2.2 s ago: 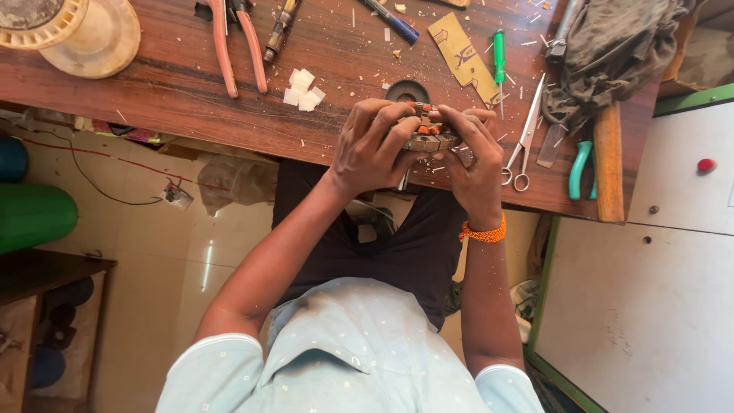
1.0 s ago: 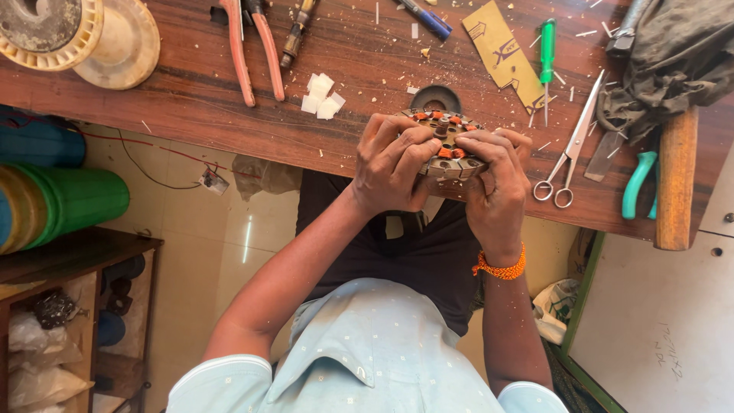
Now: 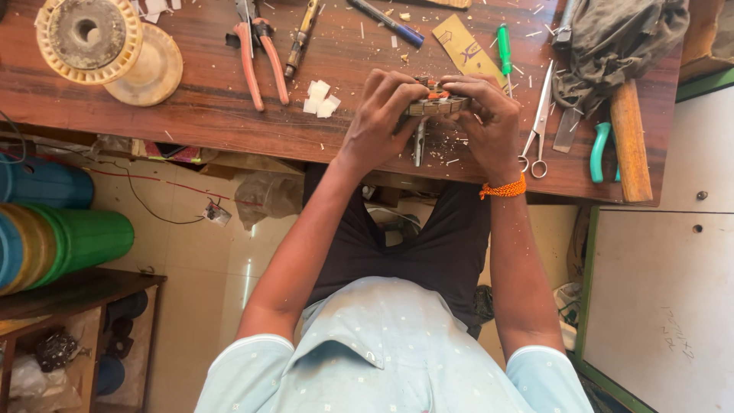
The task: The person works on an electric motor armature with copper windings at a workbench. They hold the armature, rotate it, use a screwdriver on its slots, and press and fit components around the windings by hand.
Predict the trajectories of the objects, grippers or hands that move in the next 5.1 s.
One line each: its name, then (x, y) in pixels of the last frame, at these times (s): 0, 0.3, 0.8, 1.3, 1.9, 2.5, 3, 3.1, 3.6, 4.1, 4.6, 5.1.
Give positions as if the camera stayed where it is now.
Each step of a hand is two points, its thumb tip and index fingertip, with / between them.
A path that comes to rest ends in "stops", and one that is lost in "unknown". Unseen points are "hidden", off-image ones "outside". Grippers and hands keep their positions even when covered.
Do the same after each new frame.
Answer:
green-handled screwdriver: (505, 57) (505, 57) (578, 96) (494, 139) (467, 156) (514, 135) (496, 102) (496, 102) (490, 87) (482, 95) (517, 133) (495, 147)
left hand: (427, 116)/(429, 85) (408, 125)/(403, 92) (404, 125)/(399, 92) (418, 124)/(419, 97) (425, 117)/(434, 86) (426, 115)/(435, 82) (428, 123)/(439, 83) (427, 122)/(440, 83) (432, 124)/(444, 84) (430, 119)/(446, 83) (434, 124)/(445, 93) (432, 116)/(439, 94)
right hand: (453, 106)/(449, 82) (522, 49)/(522, 40) (551, 99)/(558, 94) (463, 132)/(481, 125) (445, 141)/(452, 134) (480, 124)/(491, 111) (476, 110)/(485, 91) (475, 110)/(485, 91) (471, 97)/(478, 73) (474, 101)/(482, 76) (499, 133)/(509, 121) (467, 138)/(475, 132)

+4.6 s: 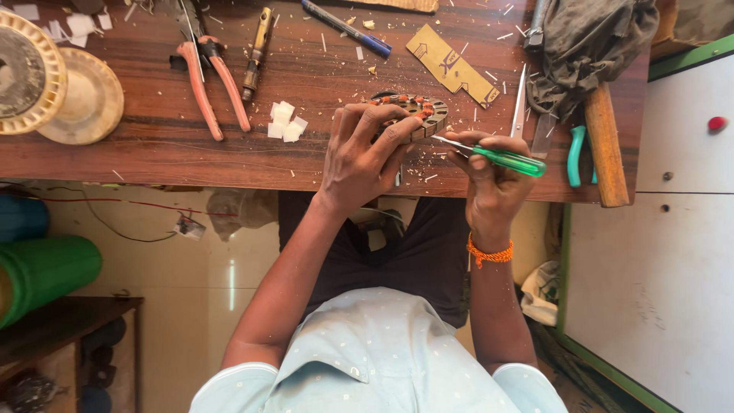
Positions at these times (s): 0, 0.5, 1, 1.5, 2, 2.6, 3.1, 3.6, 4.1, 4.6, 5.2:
motor armature with copper windings: (409, 117) (405, 118) (406, 119) (408, 116) (409, 114) (410, 115) (403, 115) (401, 115) (400, 95) (390, 118) (392, 119)
green-handled screwdriver: (495, 157) (477, 169) (472, 168) (524, 147) (495, 112) (490, 115) (532, 153) (465, 184) (500, 181) (469, 173) (443, 182)
left hand: (409, 146)/(418, 117) (406, 139)/(412, 118) (401, 139)/(412, 116) (405, 141)/(413, 98) (403, 146)/(419, 99) (401, 145)/(421, 108) (400, 164)/(391, 125) (380, 145)/(376, 107) (385, 117)/(379, 81) (377, 142)/(383, 110) (384, 142)/(391, 111)
right hand: (476, 153)/(486, 139) (444, 158)/(451, 152) (440, 157)/(444, 148) (497, 147)/(506, 137) (469, 122)/(476, 108) (463, 118)/(465, 104) (513, 152)/(521, 136) (446, 176)/(466, 164) (486, 171)/(506, 159) (449, 165)/(470, 153) (422, 165)/(437, 157)

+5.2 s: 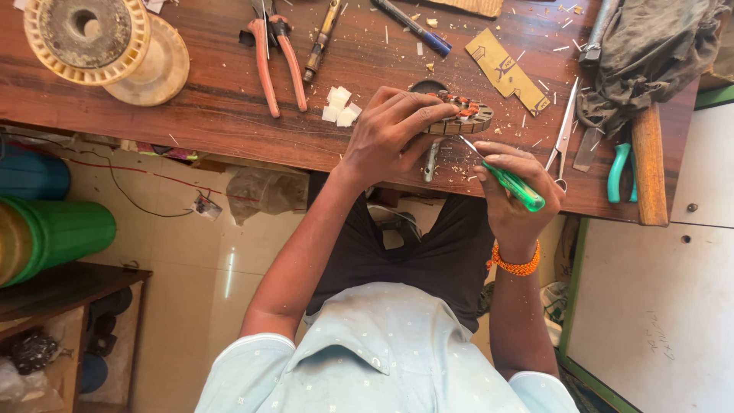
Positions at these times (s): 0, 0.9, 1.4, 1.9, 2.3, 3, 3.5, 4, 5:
motor armature with copper windings: (450, 116) (454, 114) (444, 111) (454, 111) (530, 162) (586, 251) (618, 313) (627, 244) (498, 107)
green-handled screwdriver: (506, 178) (558, 163) (516, 98) stops
cream plastic spool: (105, 41) (105, 41) (105, 41) (105, 41) (105, 41) (105, 41) (361, 91) (453, 120) (472, 151)
left hand: (436, 138)/(452, 107) (448, 153)/(446, 100) (395, 130)/(402, 93) (403, 123)/(430, 92) (464, 185)/(491, 155) outside (366, 162)/(372, 137) (419, 100)/(417, 74) (442, 120)/(438, 81)
right hand: (475, 163)/(492, 156) (530, 155)/(536, 150) (569, 116)/(562, 109) (533, 120)/(486, 108) (576, 166)/(546, 146) (605, 236)/(606, 213) (619, 317)/(625, 292) (646, 240)/(627, 219) (613, 81)/(595, 71)

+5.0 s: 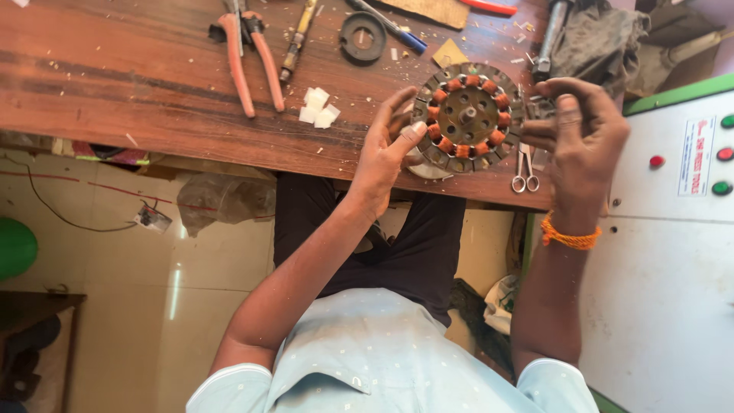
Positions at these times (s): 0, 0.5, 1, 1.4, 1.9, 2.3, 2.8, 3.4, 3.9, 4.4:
motor armature with copper windings: (468, 116) (464, 115) (462, 113) (458, 132) (447, 113) (441, 105) (440, 78) (425, 105) (425, 105) (436, 103)
cream plastic spool: (436, 164) (436, 164) (436, 164) (436, 164) (436, 164) (414, 151) (417, 122) (411, 144) stops
left hand: (419, 127)/(411, 92) (453, 186)/(475, 64) (434, 167)/(483, 52) (417, 189)/(486, 89) (397, 112)/(374, 55) (388, 102)/(385, 77) (418, 47)/(421, 25) (432, 110)/(444, 74) (421, 91)/(428, 73) (390, 122)/(376, 122)
right hand: (567, 93)/(550, 84) (547, 144)/(534, 138) (568, 228)/(558, 220) (551, 251)/(544, 247) (558, 215)/(547, 213) (478, 117)/(484, 86) (579, 169)/(573, 163) (570, 209)/(562, 208) (566, 224)/(560, 219) (442, 141)/(440, 121)

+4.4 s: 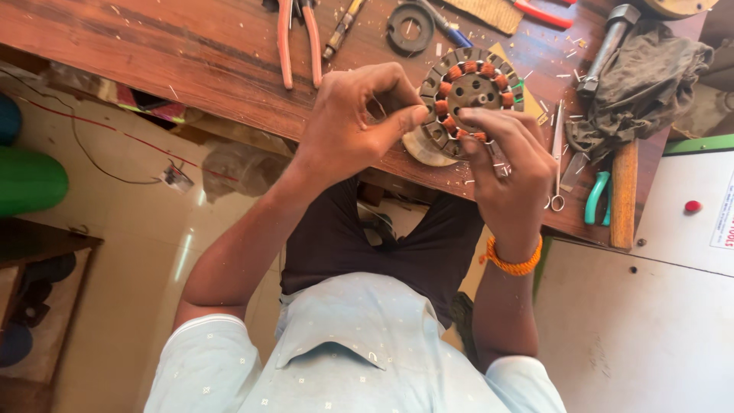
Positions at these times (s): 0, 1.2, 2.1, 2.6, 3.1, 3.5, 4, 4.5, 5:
motor armature with copper windings: (473, 101) (471, 103) (540, 220) (508, 163) (492, 146) (500, 143) (500, 144) (493, 148) (535, 148)
left hand: (422, 110)/(409, 108) (443, 189)/(428, 66) (505, 290)/(542, 238) (484, 217)/(537, 122) (462, 190)/(502, 94) (487, 174)/(499, 115) (470, 144)/(476, 102) (456, 139)/(460, 136) (457, 148)/(461, 140)
right hand: (472, 139)/(474, 117) (563, 122)/(548, 115) (603, 254)/(575, 259) (531, 192)/(516, 193) (505, 173)/(487, 173) (520, 166)/(503, 166) (532, 195)/(511, 201) (512, 189)/(507, 213) (503, 190)/(499, 214)

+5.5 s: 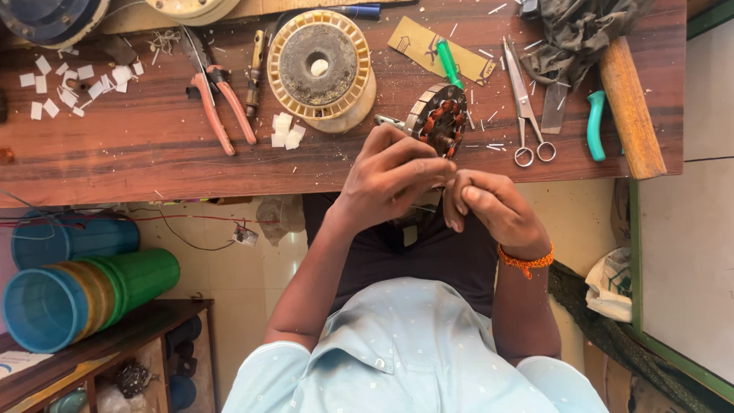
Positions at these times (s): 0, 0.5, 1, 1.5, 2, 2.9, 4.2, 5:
left hand: (441, 181)/(451, 161) (427, 181)/(445, 170) (428, 180)/(445, 163) (404, 149)/(387, 108) (402, 156)/(377, 110) (404, 154)/(366, 103) (448, 125)/(446, 108) (452, 131)/(445, 106)
right hand: (470, 189)/(470, 209) (467, 185)/(466, 207) (445, 172)/(456, 161) (479, 165)/(483, 166) (475, 152)/(473, 159) (461, 148)/(464, 153) (474, 126)/(484, 126) (480, 123)/(492, 123)

